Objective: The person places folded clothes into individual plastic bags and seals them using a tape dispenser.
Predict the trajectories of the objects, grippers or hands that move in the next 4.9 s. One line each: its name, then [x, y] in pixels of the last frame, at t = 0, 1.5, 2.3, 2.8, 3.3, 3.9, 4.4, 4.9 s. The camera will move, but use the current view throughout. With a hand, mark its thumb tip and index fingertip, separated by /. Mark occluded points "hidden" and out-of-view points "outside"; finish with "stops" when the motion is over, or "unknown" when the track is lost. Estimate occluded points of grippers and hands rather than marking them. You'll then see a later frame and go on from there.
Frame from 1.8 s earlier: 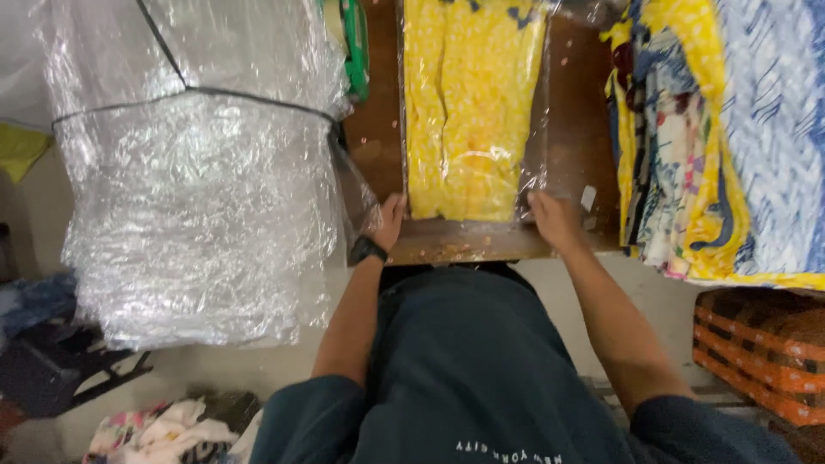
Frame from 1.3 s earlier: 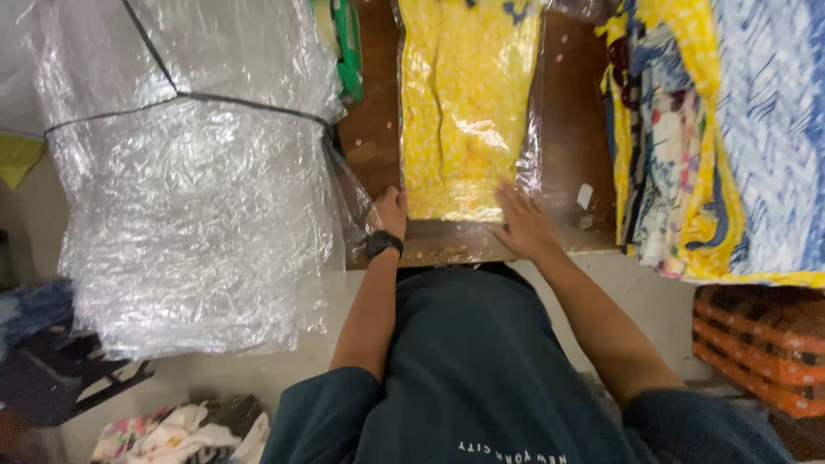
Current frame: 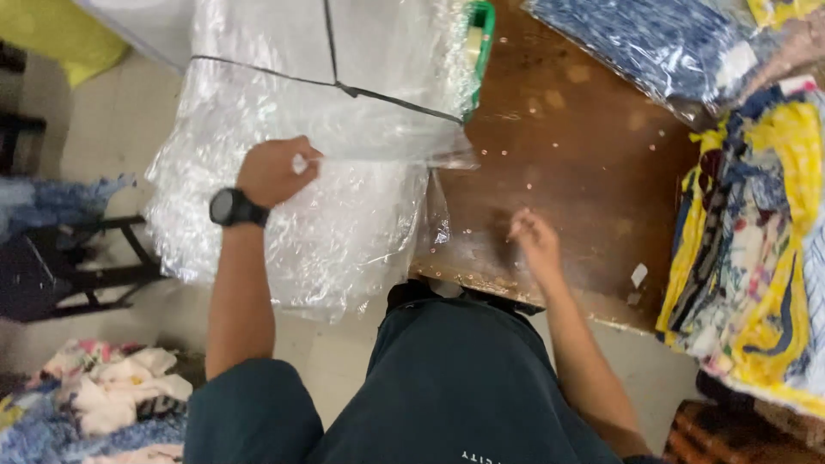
clear plastic bag: [367, 110] [322, 178] [412, 146] [594, 181] [573, 188] [568, 189] [574, 198] [574, 184]
left hand: [318, 173]/[314, 166] [380, 243]/[357, 211] [425, 256]/[436, 233] [530, 270]/[546, 252] [540, 237]/[557, 220] [542, 234]/[556, 217] [536, 237]/[553, 221] [539, 240]/[549, 217]
right hand: [517, 228]/[516, 218] [403, 216]/[409, 190] [429, 221]/[413, 202] [566, 271]/[567, 258] [550, 273]/[554, 265] [547, 269]/[550, 268] [506, 285]/[508, 275] [566, 322]/[594, 311]

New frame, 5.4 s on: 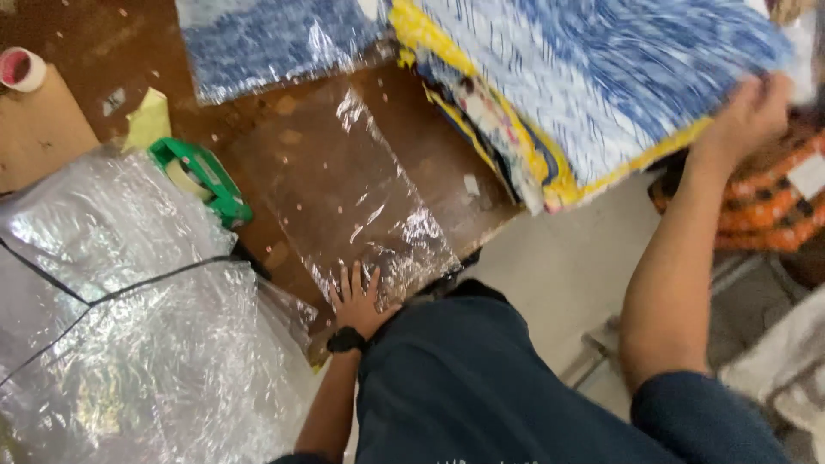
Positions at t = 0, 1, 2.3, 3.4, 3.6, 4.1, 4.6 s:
clear plastic bag: [351, 200] [306, 156] [317, 177] [325, 181] [329, 202] [323, 206] [345, 131]
blue patterned garment: [612, 71] [360, 188] [317, 215] [330, 178] [336, 199] [333, 201] [355, 122]
left hand: [400, 303]/[376, 267] [398, 286]/[398, 267] [351, 283]/[331, 267] [347, 305]/[350, 300] [342, 291]/[345, 303] [379, 295]/[368, 275] [185, 346]/[170, 331]
right hand: [741, 76]/[737, 85] [383, 242]/[400, 213] [364, 229]/[367, 205] [443, 236]/[445, 235] [420, 250]/[421, 239] [420, 259]/[419, 229] [401, 59]/[398, 45]

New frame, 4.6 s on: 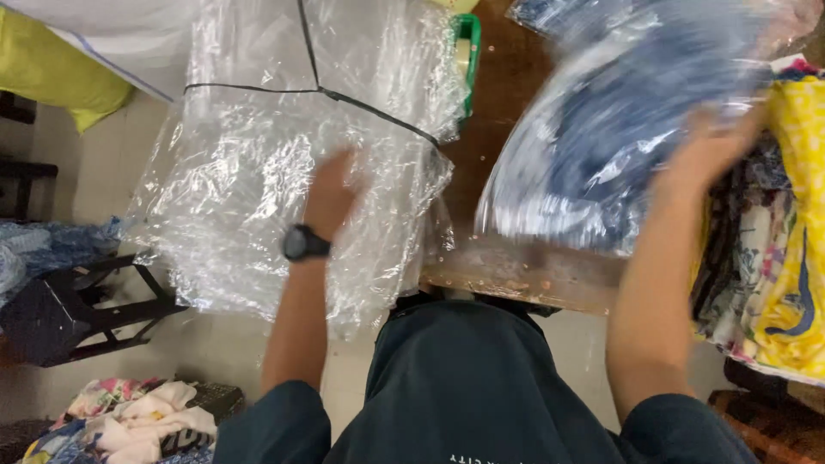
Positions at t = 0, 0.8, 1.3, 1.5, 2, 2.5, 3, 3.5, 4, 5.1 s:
clear plastic bag: [625, 135] [692, 63] [692, 63] [692, 63] [692, 63] hidden hidden hidden hidden hidden
blue patterned garment: [632, 135] [690, 72] [690, 72] [690, 72] [690, 72] hidden hidden hidden hidden hidden
clear plastic bag: hidden [506, 189] [560, 192] [545, 183] [564, 181] [561, 205] [570, 224] [573, 222] [570, 224] [574, 214]
clear plastic bag: hidden [510, 185] [562, 188] [545, 177] [567, 178] [564, 204] [573, 223] [576, 222] [573, 223] [576, 213]
left hand: [369, 177]/[365, 156] [495, 178]/[500, 158] [525, 255]/[528, 230] [525, 265]/[524, 237] [534, 250]/[543, 224] [523, 253]/[538, 229] [541, 257]/[541, 218] [544, 245]/[544, 216] [556, 265]/[545, 215] [542, 243]/[561, 226]
right hand: [722, 122]/[734, 110] [529, 221]/[532, 219] [561, 273]/[560, 274] [563, 276]/[569, 267] [587, 285]/[585, 289] [551, 259]/[562, 249] [523, 289]/[527, 284] [540, 303]/[556, 286] [539, 339]/[550, 330] [512, 289]/[517, 275]

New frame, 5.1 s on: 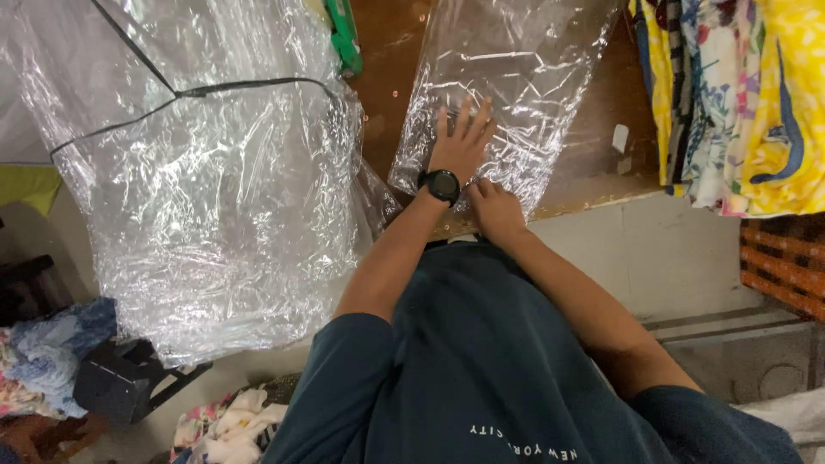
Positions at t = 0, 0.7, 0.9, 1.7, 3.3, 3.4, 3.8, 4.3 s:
clear plastic bag: [503, 97] [503, 108] [505, 112] [483, 88] [449, 58] [446, 64] [451, 108] [459, 87]
clear plastic bag: [507, 94] [509, 107] [510, 113] [489, 98] hidden hidden [496, 72] [559, 16]
left hand: [482, 145]/[493, 119] [480, 158]/[465, 109] [482, 148]/[463, 105] [430, 162]/[413, 155] [407, 161]/[398, 157] [432, 164]/[408, 150] [494, 183]/[495, 171] [461, 186]/[467, 183]
right hand: [473, 206]/[472, 189] [483, 207]/[483, 203] [478, 226]/[474, 220] [467, 175]/[483, 163] unknown

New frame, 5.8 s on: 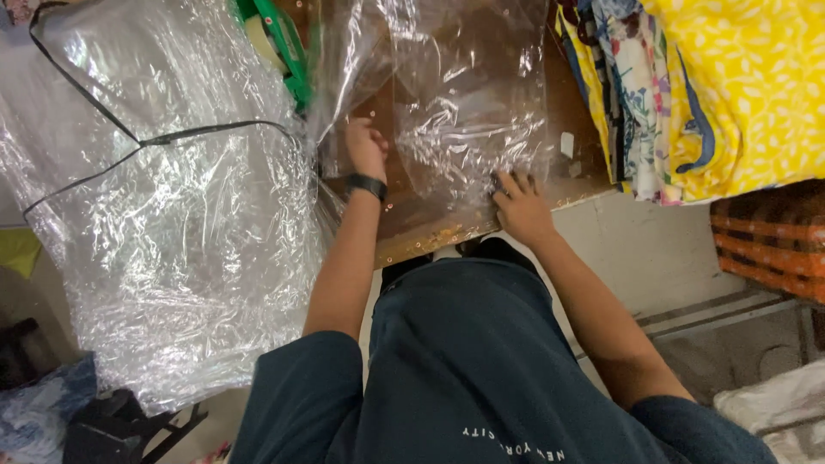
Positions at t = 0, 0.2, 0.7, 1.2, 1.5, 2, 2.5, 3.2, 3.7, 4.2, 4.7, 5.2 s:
clear plastic bag: [470, 97] [478, 97] [486, 87] [512, 92] [505, 101] [470, 117] [477, 104] [483, 29] [512, 11] outside [492, 28] [483, 10]
clear plastic bag: [351, 64] [375, 80] [375, 80] [375, 80] [375, 80] [375, 80] [375, 80] [375, 80] [375, 80] [375, 80] [316, 23] [281, 46]
yellow leaf-print garment: [745, 90] [745, 90] [808, 57] [788, 54] [788, 54] [804, 53] [735, 23] [535, 110] [517, 157] [495, 108] [497, 122] [495, 121]
left hand: [365, 126]/[370, 124] [469, 194]/[464, 163] [485, 213]/[491, 190] [477, 191]/[484, 185] [483, 215]/[485, 176] [458, 184]/[455, 160] [485, 193]/[496, 175] [469, 180]/[475, 162] [453, 158]/[462, 133] [428, 112]/[408, 89] outside [462, 30]/[464, 32]
right hand: [496, 211]/[497, 202] [499, 219]/[500, 203] outside [535, 159]/[535, 138] [507, 218]/[510, 205] outside outside [499, 101]/[534, 61] [506, 172]/[518, 154] [491, 62]/[503, 28] [491, 75]/[517, 63] [485, 82]/[491, 61]

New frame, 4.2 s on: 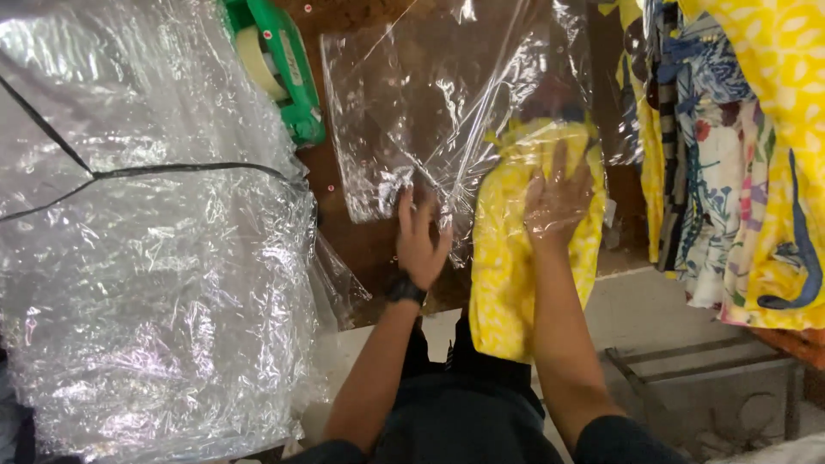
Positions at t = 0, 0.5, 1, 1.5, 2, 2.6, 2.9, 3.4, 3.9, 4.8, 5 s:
clear plastic bag: [541, 116] [543, 133] [538, 123] [498, 131] [479, 133] [464, 152] [465, 180] [467, 224] [473, 202] [582, 235] outside
clear plastic bag: [400, 110] [336, 58] [293, 72] [293, 72] [293, 72] [293, 72] [293, 72] [293, 72] [293, 72] [294, 39] [289, 21]
yellow leaf-print garment: [535, 232] [533, 235] [532, 243] [497, 154] [479, 143] [460, 136] [462, 170] [468, 220] [473, 202] [583, 225] outside
left hand: [459, 228]/[440, 198] [303, 87]/[238, 73] [508, 134]/[510, 133] [472, 270]/[447, 237] [435, 280]/[422, 249] [398, 310]/[390, 280] [420, 320]/[421, 307] [447, 365]/[438, 345] [424, 298]/[415, 304] [344, 191]/[336, 156] [345, 180]/[347, 175]
right hand: [535, 170]/[557, 142] [532, 179]/[561, 164] [524, 186]/[535, 167] [439, 99]/[457, 58] [449, 197]/[456, 164] [551, 305]/[544, 296] [556, 322]/[543, 307] [568, 306]/[575, 316] [482, 309]/[483, 287] [697, 314]/[715, 263] outside

